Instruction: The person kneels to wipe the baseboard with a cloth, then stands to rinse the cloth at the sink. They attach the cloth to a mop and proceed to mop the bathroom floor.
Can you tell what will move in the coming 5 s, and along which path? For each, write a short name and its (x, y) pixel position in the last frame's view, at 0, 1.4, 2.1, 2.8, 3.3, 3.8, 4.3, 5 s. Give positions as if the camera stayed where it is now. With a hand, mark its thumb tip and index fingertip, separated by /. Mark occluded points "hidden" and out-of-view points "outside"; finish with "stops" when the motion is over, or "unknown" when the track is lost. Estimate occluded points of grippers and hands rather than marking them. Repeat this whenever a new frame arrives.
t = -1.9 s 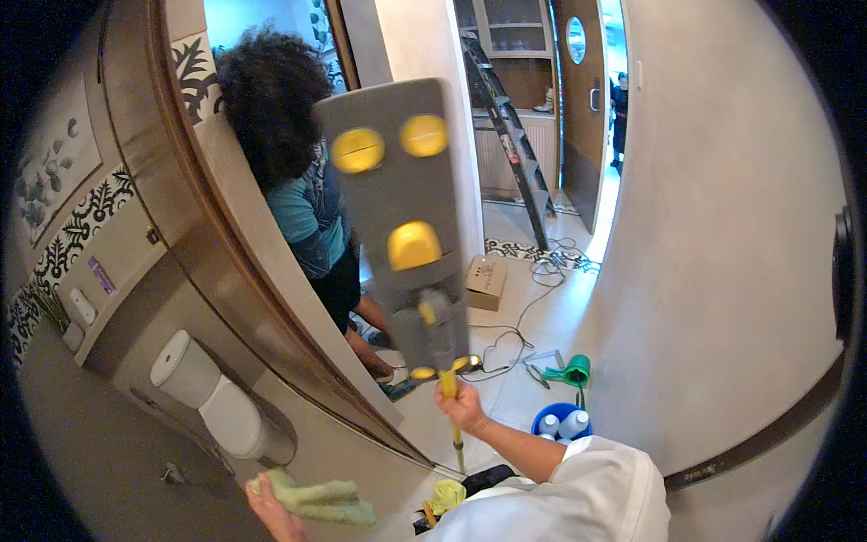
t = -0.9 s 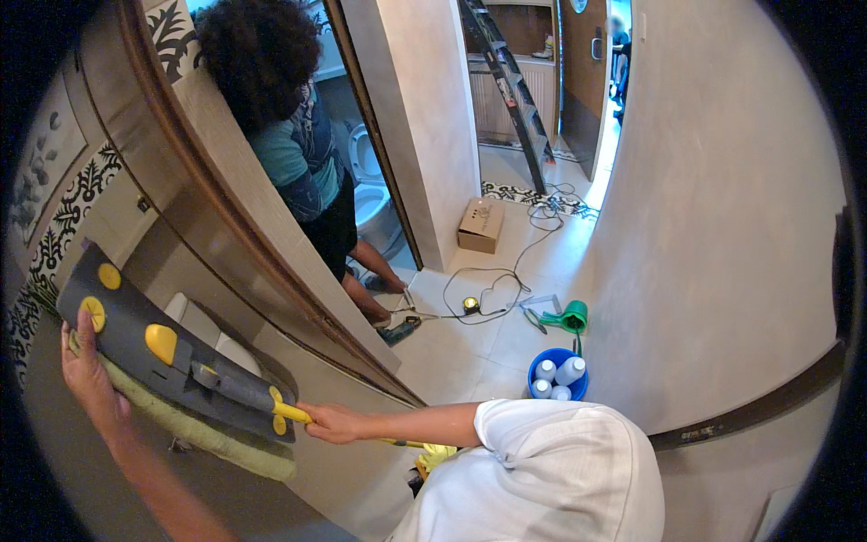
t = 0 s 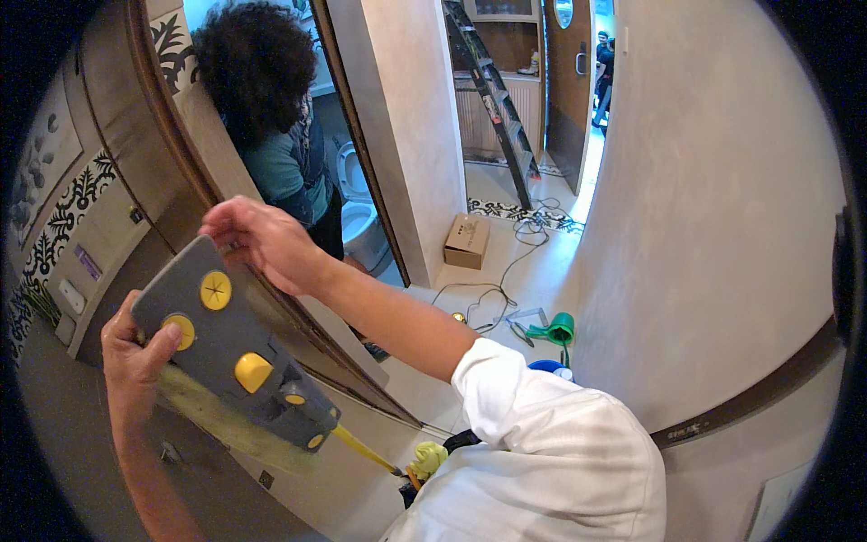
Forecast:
flat mop with grey head and yellow handle: (264, 379) (278, 410) (256, 417) (216, 423) (205, 429) (235, 430) (247, 424) (252, 420)
olive green cloth: (224, 423) (234, 439) (251, 320) (214, 349) (169, 456) (204, 469) (227, 379) (230, 374)
left hand: (178, 326)/(172, 310) (176, 366)/(169, 346) (165, 377)/(156, 351) (141, 378)/(128, 360) (128, 378)/(112, 352) (131, 390)/(124, 373) (111, 357)/(101, 330) (116, 392)/(106, 365)
right hand: (239, 198)/(213, 223) (214, 366)/(179, 342) (195, 238)/(191, 242) (163, 250)/(178, 256) (158, 327)/(161, 316) (201, 358)/(181, 347) (179, 348)/(163, 314) (176, 345)/(159, 308)

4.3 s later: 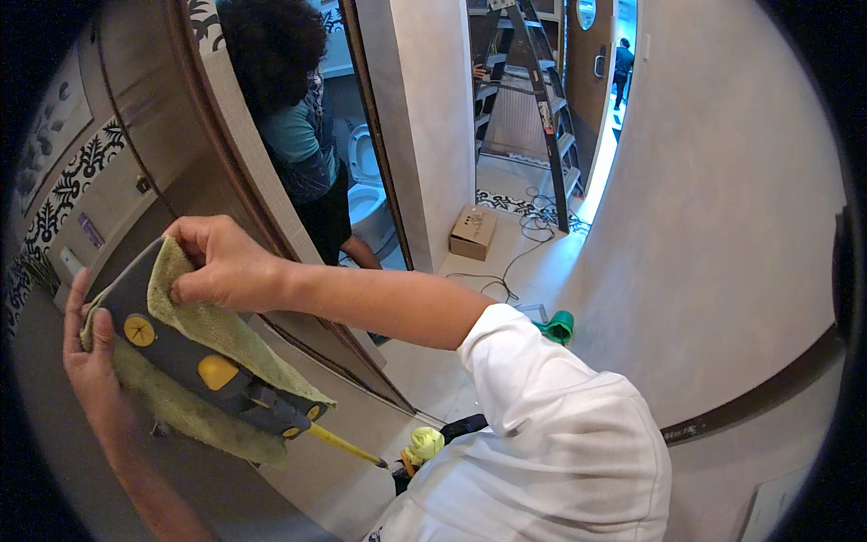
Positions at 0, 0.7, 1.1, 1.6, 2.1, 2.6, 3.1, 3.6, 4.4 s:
flat mop with grey head and yellow handle: (241, 389) (246, 386) (234, 397) (236, 395) (231, 384) (237, 384) (246, 382) (260, 386) (244, 384)
olive green cloth: (224, 339) (228, 335) (213, 348) (224, 359) (223, 346) (215, 331) (241, 344) (248, 339) (241, 353)
left hand: (103, 307)/(95, 280) (104, 347)/(97, 321) (122, 346)/(105, 319) (119, 331)/(106, 307) (118, 324)/(100, 299) (134, 326)/(115, 299) (147, 334)/(126, 312) (303, 427)/(289, 415) (295, 436)/(275, 424)
right hand: (176, 300)/(163, 264) (173, 296)/(159, 257) (155, 303)/(142, 270) (157, 290)/(154, 256) (154, 285)/(153, 250) (165, 291)/(161, 276) (172, 271)/(177, 253) (165, 276)/(171, 259) (178, 300)/(173, 256)

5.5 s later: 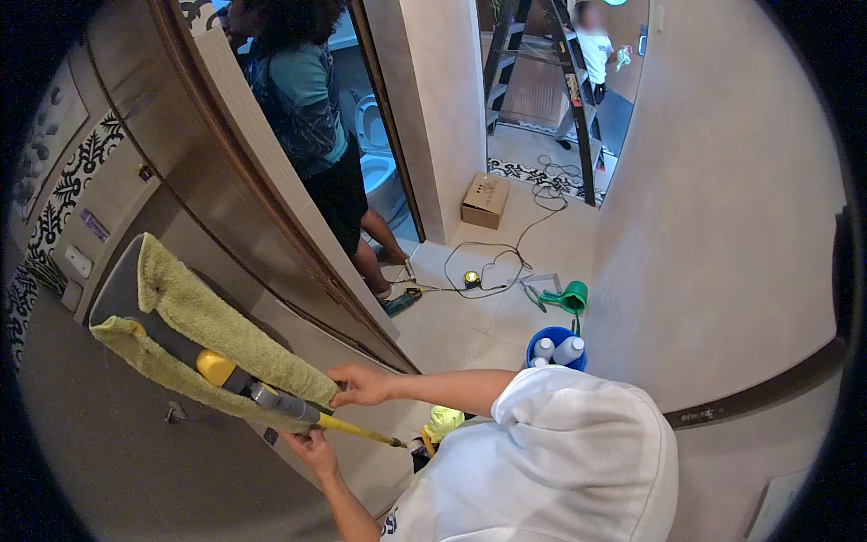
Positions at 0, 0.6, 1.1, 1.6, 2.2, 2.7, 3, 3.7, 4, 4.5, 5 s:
flat mop with grey head and yellow handle: (257, 392) (256, 386) (251, 391) (250, 387) (251, 392) (248, 394) (246, 398) (246, 397) (247, 397) (249, 413) (239, 418)
olive green cloth: (224, 329) (225, 324) (220, 330) (217, 328) (214, 332) (209, 334) (211, 341) (211, 337) (211, 338) (210, 356) (196, 364)

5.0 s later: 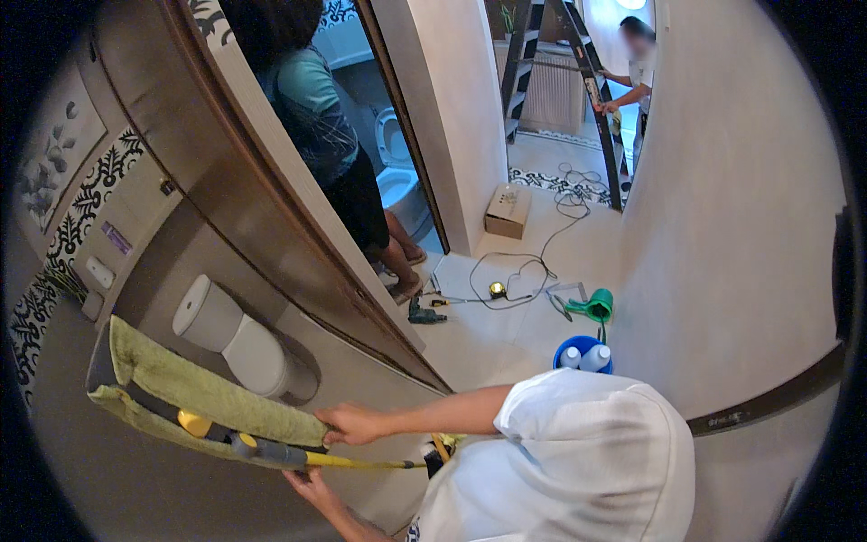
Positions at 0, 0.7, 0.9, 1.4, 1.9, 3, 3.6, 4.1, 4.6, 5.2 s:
flat mop with grey head and yellow handle: (244, 444) (244, 440) (252, 449) (259, 459) (247, 472) (324, 436) (323, 405) (308, 439) (300, 417) (306, 434)
olive green cloth: (203, 393) (205, 383) (204, 389) (159, 380) (142, 427) (123, 400) (134, 422) (123, 479) (147, 458) (140, 449)
left hand: (305, 465)/(283, 457) (305, 459)/(277, 466) (320, 454)/(303, 459) (279, 456)/(267, 454) (191, 489)/(203, 448) (108, 468)/(112, 431) (108, 450)/(123, 428) (116, 479)/(127, 460) (144, 482)/(152, 464) (139, 457)/(151, 441)
right hand: (325, 442)/(322, 425) (325, 445)/(306, 429) (330, 450)/(309, 432) (372, 483)/(360, 469) (355, 470)/(351, 465) (425, 419)/(425, 408) (422, 384)/(423, 363) (583, 310)/(581, 263) (580, 258)/(587, 235) (563, 349)/(565, 341)

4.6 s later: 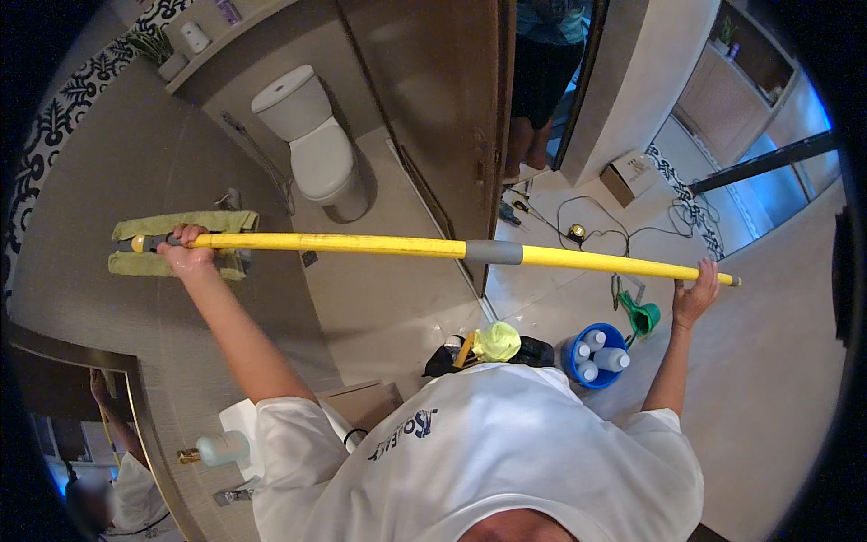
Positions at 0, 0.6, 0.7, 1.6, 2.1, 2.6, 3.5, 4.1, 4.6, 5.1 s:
flat mop with grey head and yellow handle: (379, 245) (363, 261) (370, 251) (481, 271) (472, 281) (427, 208) (455, 248) (396, 160) (434, 224) (410, 194)
olive green cloth: (176, 230) (171, 216) (185, 219) (435, 254) (425, 250) (386, 183) (404, 218) (370, 143) (384, 204) (375, 181)
left hand: (155, 250)/(174, 233) (162, 222)/(185, 208) (191, 204)/(221, 195) (397, 317)/(384, 317) (417, 310)/(409, 308) (387, 317)/(379, 314) (412, 301)/(410, 297) (371, 354)/(370, 354) (395, 316)/(394, 311) (389, 334)/(387, 329)
right hand: (680, 275)/(700, 263) (612, 331)/(616, 325) (609, 334)/(615, 330) (586, 334)/(591, 332) (603, 387)/(599, 373) (478, 248)/(475, 248) (573, 345)/(567, 324) (426, 196)/(426, 193) (544, 295)/(537, 278) (486, 251)/(481, 236)

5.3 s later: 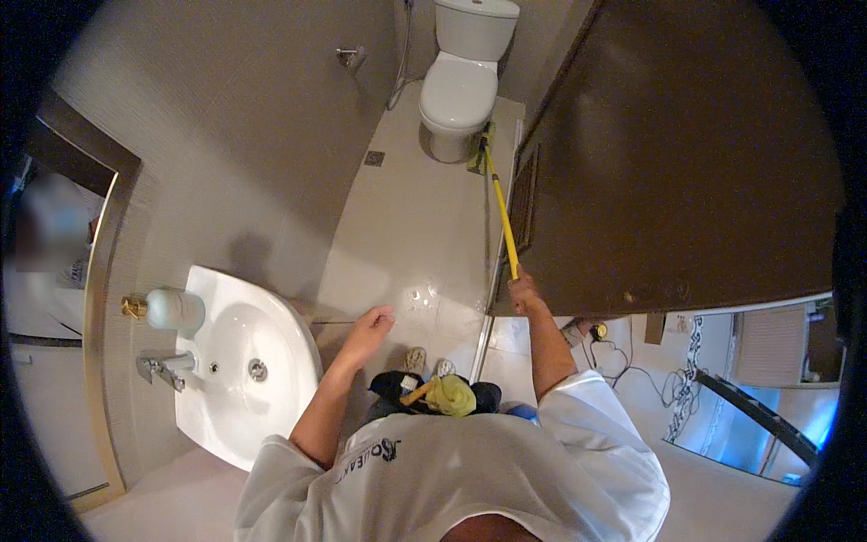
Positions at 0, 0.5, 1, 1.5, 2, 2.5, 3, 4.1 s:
flat mop with grey head and yellow handle: (499, 192) (493, 314) (467, 269) (418, 160) (399, 154) (394, 135) (406, 205) (402, 237)
olive green cloth: (482, 149) (446, 256) (420, 206) (383, 122) (367, 121) (364, 111) (358, 169) (335, 232)
left hand: (393, 320)/(393, 311) (556, 402)/(574, 386) (514, 364)/(518, 361) (406, 252)/(400, 233) (356, 249)/(350, 235) (336, 253)/(331, 238) (424, 277)/(422, 257) (473, 252)/(480, 242)
right hand: (511, 288)/(517, 270) (585, 486)/(590, 455) (536, 416)/(545, 393) (455, 242)/(464, 231) (451, 253)/(456, 231) (441, 206)/(447, 191) (510, 321)/(495, 287) (573, 285)/(572, 293)

